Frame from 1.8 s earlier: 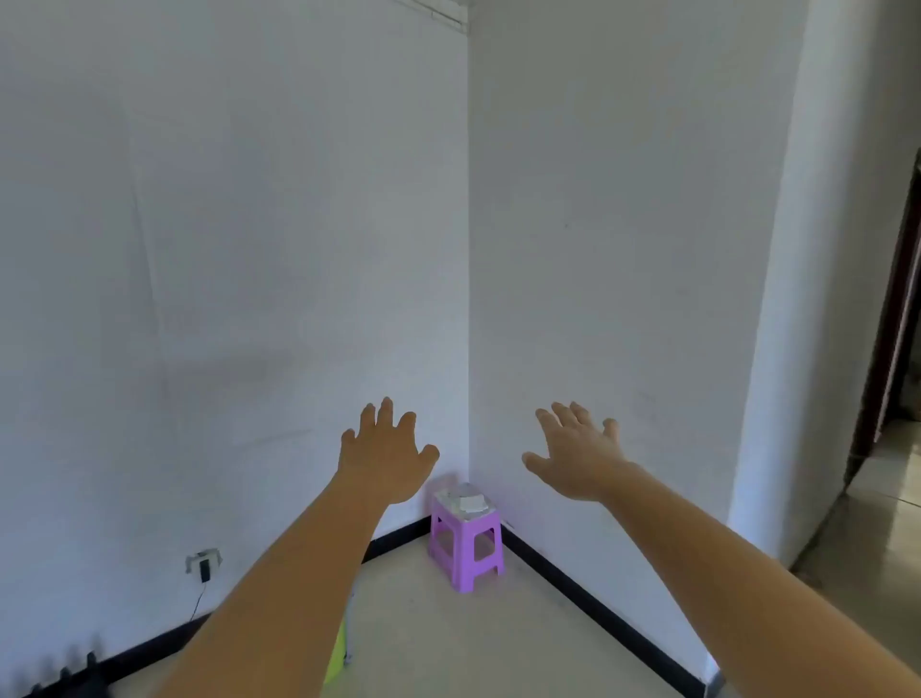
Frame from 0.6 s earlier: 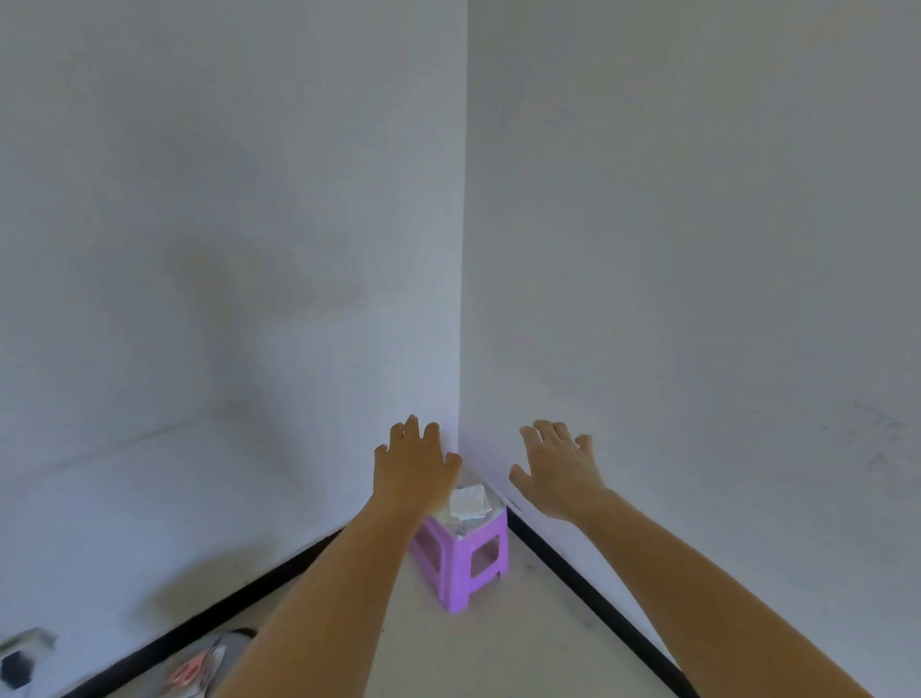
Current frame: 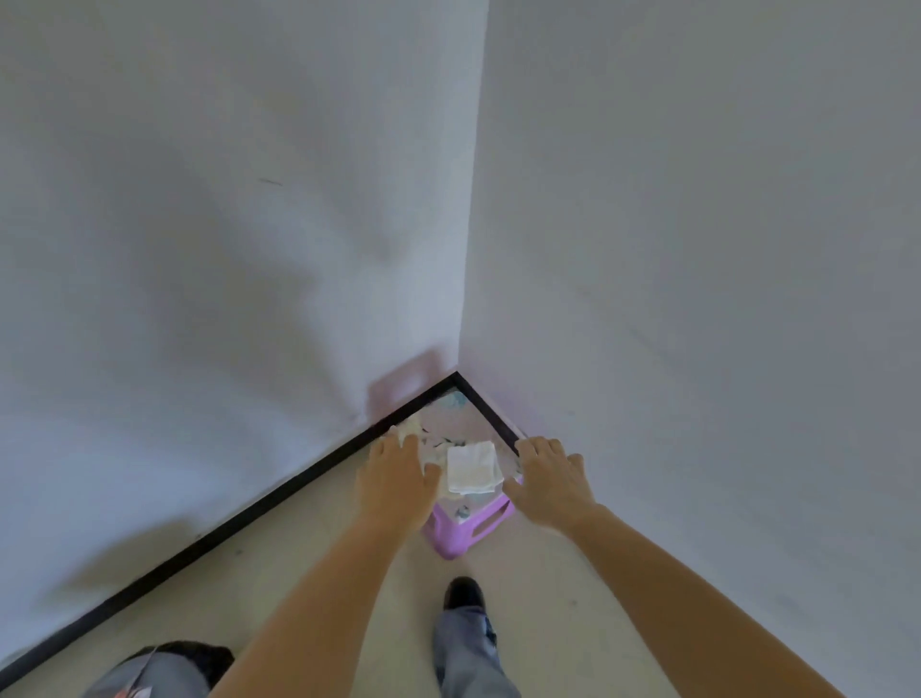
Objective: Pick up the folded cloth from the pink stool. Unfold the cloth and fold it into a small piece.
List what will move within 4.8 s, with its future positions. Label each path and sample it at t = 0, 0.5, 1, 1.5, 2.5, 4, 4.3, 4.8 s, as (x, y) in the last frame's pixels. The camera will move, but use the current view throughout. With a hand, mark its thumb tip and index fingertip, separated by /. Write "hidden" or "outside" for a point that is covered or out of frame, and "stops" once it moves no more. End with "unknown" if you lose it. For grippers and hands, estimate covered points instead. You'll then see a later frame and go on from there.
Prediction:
white cloth: (472, 468) (472, 468) (472, 468) (474, 449) outside hidden hidden hidden
left hand: (431, 455)/(416, 431) (425, 444)/(422, 432) (439, 476)/(435, 447) (447, 451)/(445, 438) outside unknown
right hand: (507, 473)/(517, 449) (475, 451)/(487, 439) (472, 457)/(482, 440) (483, 456)/(487, 451) outside unknown

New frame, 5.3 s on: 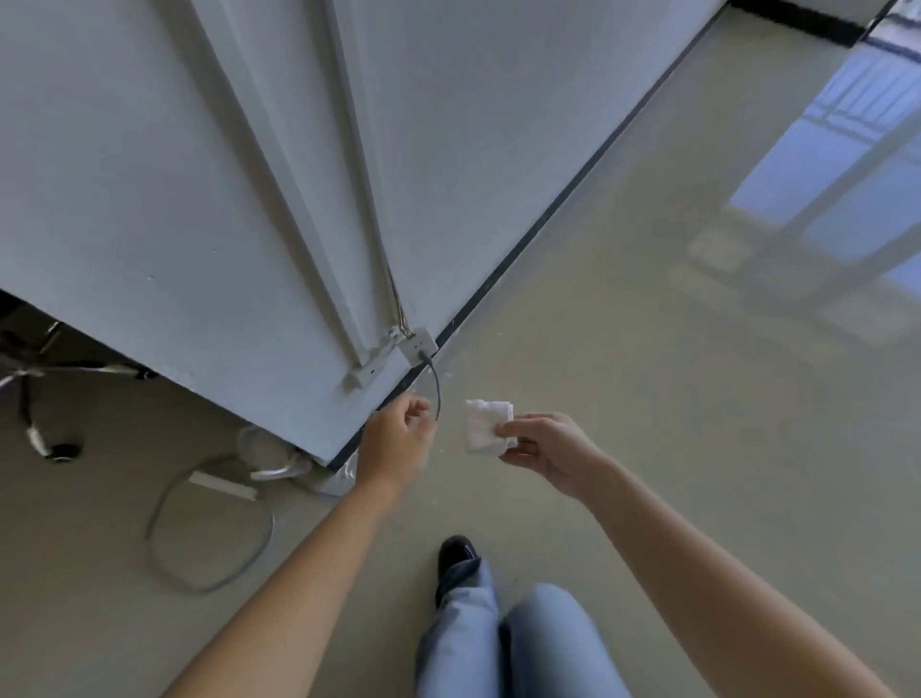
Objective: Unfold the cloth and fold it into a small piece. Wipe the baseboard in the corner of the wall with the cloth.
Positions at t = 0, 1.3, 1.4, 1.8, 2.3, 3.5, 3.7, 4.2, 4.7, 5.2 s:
white cloth: (488, 427) (349, 476) (343, 476) (352, 454) (335, 469) (378, 425) (377, 442) (386, 409) (358, 468) (338, 469)
left hand: (427, 416)/(430, 408) (343, 421)/(358, 400) (344, 420)/(359, 400) (344, 420)/(360, 400) (339, 423)/(360, 402) (349, 427)/(361, 403) (347, 428)/(361, 403) (365, 421)/(359, 401) (342, 424)/(358, 404) (337, 435)/(351, 413)
right hand: (497, 437)/(491, 432) (348, 473)/(354, 473) (342, 472)/(349, 475) (355, 452)/(351, 454) (339, 467)/(333, 468) (382, 424)/(376, 423) (381, 437)/(376, 440) (390, 407)/(386, 408) (360, 463)/(357, 468) (338, 467)/(331, 469)

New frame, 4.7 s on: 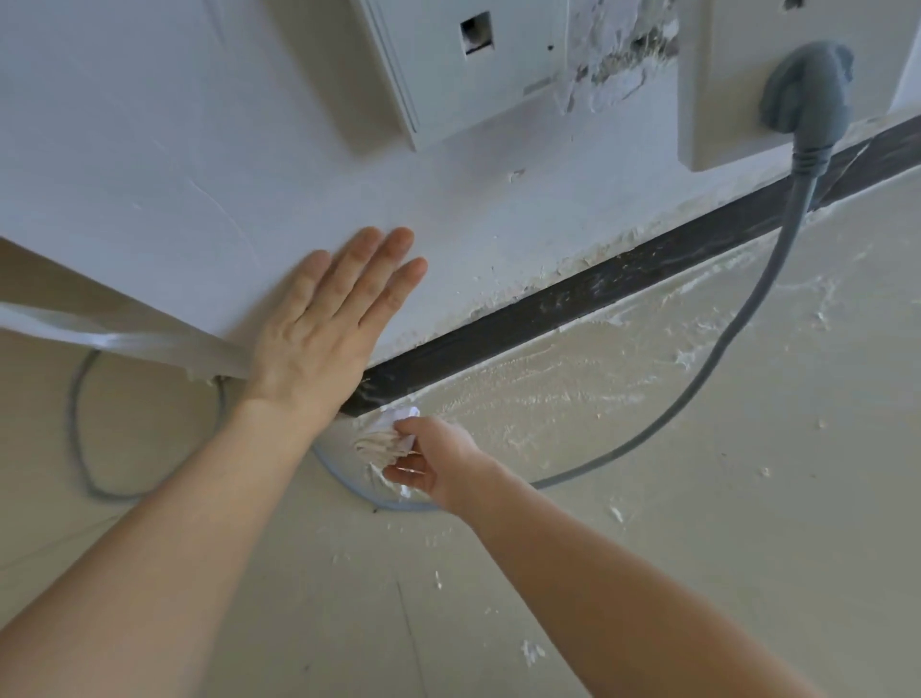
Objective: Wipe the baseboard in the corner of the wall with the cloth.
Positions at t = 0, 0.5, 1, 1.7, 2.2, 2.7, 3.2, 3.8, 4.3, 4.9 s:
white cloth: (386, 439) (347, 414) (418, 390) (464, 340) (482, 380) (610, 323) (617, 315) (588, 393) (868, 384) (608, 336)
left hand: (358, 298)/(418, 253) (316, 320)/(374, 266) (342, 324)/(372, 262) (332, 328)/(372, 267) (447, 306)/(507, 256) (438, 303)/(495, 255) (432, 305)/(495, 254) (539, 314)/(604, 262) (568, 255)/(636, 191) (560, 241)/(620, 176)
right hand: (393, 431)/(390, 436) (345, 412)/(337, 407) (427, 386)/(426, 384) (469, 335)/(463, 328) (489, 374)/(485, 375) (617, 321)/(609, 315) (622, 318)/(625, 317) (596, 390)/(591, 379) (866, 367)/(850, 367) (614, 324)/(612, 330)

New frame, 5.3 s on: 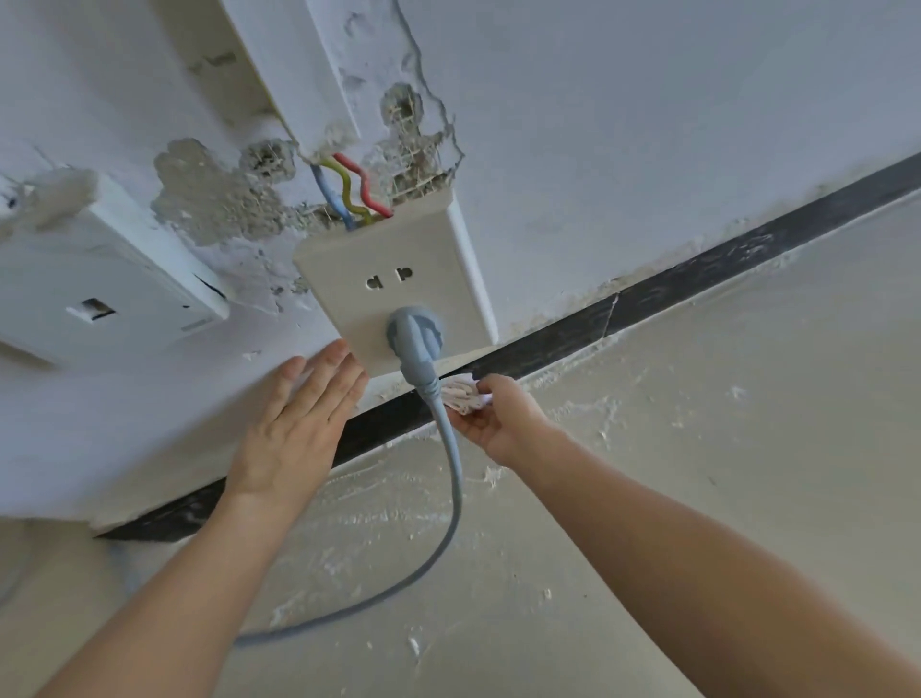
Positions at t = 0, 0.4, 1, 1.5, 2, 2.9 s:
white cloth: (462, 394) (396, 415) (417, 435) (556, 369) (479, 379) (537, 374)
left hand: (318, 416)/(344, 360) (331, 417)/(339, 380) (344, 416)/(342, 381) (349, 402)/(342, 374) (352, 409)/(358, 353) (371, 442)/(340, 423)
right hand: (472, 391)/(458, 393) (411, 409)/(388, 413) (434, 428)/(419, 426) (568, 363)/(560, 359) (485, 373)/(476, 369) (546, 374)/(544, 367)

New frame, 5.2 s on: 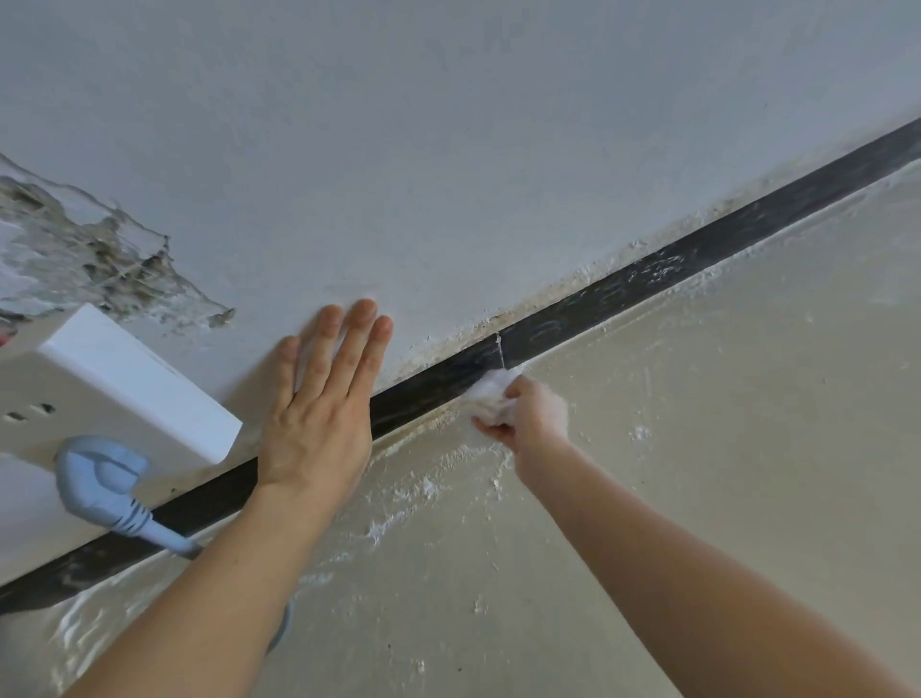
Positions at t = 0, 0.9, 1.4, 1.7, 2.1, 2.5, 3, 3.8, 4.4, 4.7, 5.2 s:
white cloth: (492, 399) (415, 421) (585, 329) (504, 425) (500, 375) (617, 337) (552, 318) (659, 289) (645, 301) (688, 313) (701, 257)
left hand: (332, 391)/(372, 310) (331, 393)/(375, 308) (433, 371)/(485, 305) (432, 347)/(481, 286) (433, 346)/(466, 290) (426, 347)/(465, 290) (422, 350)/(471, 295) (426, 345)/(465, 288) (557, 297)/(578, 238) (550, 295)/(574, 238) (531, 301)/(572, 240)
right hand: (498, 394)/(495, 391) (428, 415)/(414, 416) (591, 323)/(583, 320) (514, 417)/(514, 414) (510, 370)/(510, 362) (628, 325)/(622, 326) (562, 317)/(546, 313) (672, 280)/(660, 279) (661, 288)/(658, 286) (695, 298)/(690, 301) (712, 250)/(695, 250)

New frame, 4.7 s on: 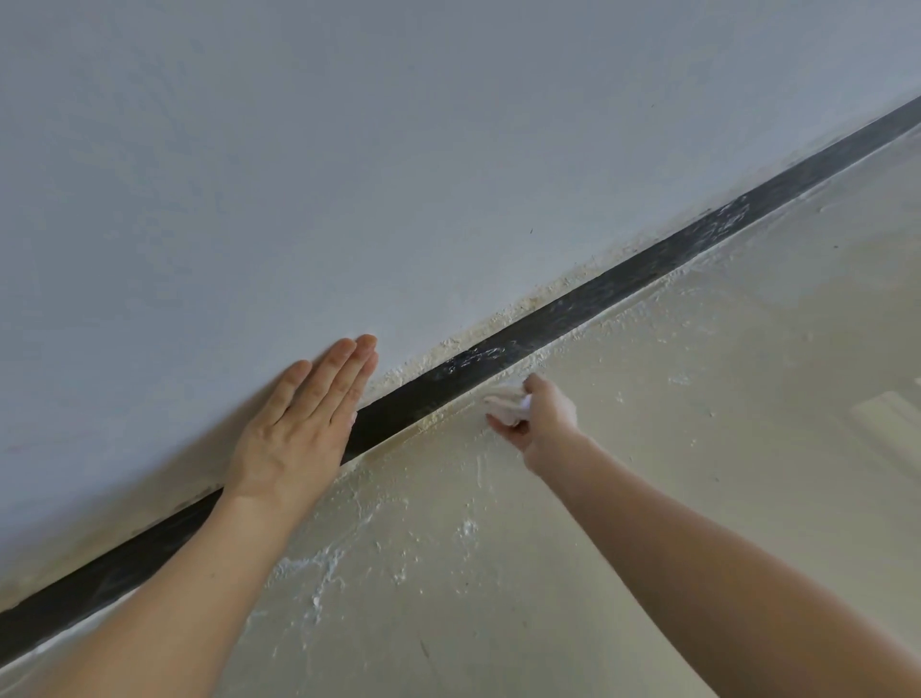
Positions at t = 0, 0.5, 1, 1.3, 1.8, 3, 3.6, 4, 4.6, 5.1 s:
white cloth: (508, 404) (512, 353) (478, 376) (541, 371) (534, 355) (609, 300) (541, 354) (612, 315) (615, 309) (574, 315)
left hand: (352, 405)/(367, 350) (338, 408)/(367, 352) (351, 407)/(370, 348) (383, 391)/(408, 328) (468, 322)/(507, 267) (533, 267)/(568, 226) (569, 266)/(610, 224) (549, 264)/(592, 212) (542, 268)/(596, 218) (543, 270)/(595, 213)
right hand: (514, 389)/(508, 392) (520, 347)/(507, 346) (487, 360)/(475, 360) (553, 359)/(547, 359) (548, 339)/(542, 342) (617, 295)/(611, 296) (552, 346)/(547, 344) (625, 300)/(609, 307) (634, 296)/(625, 300) (584, 309)/(573, 307)

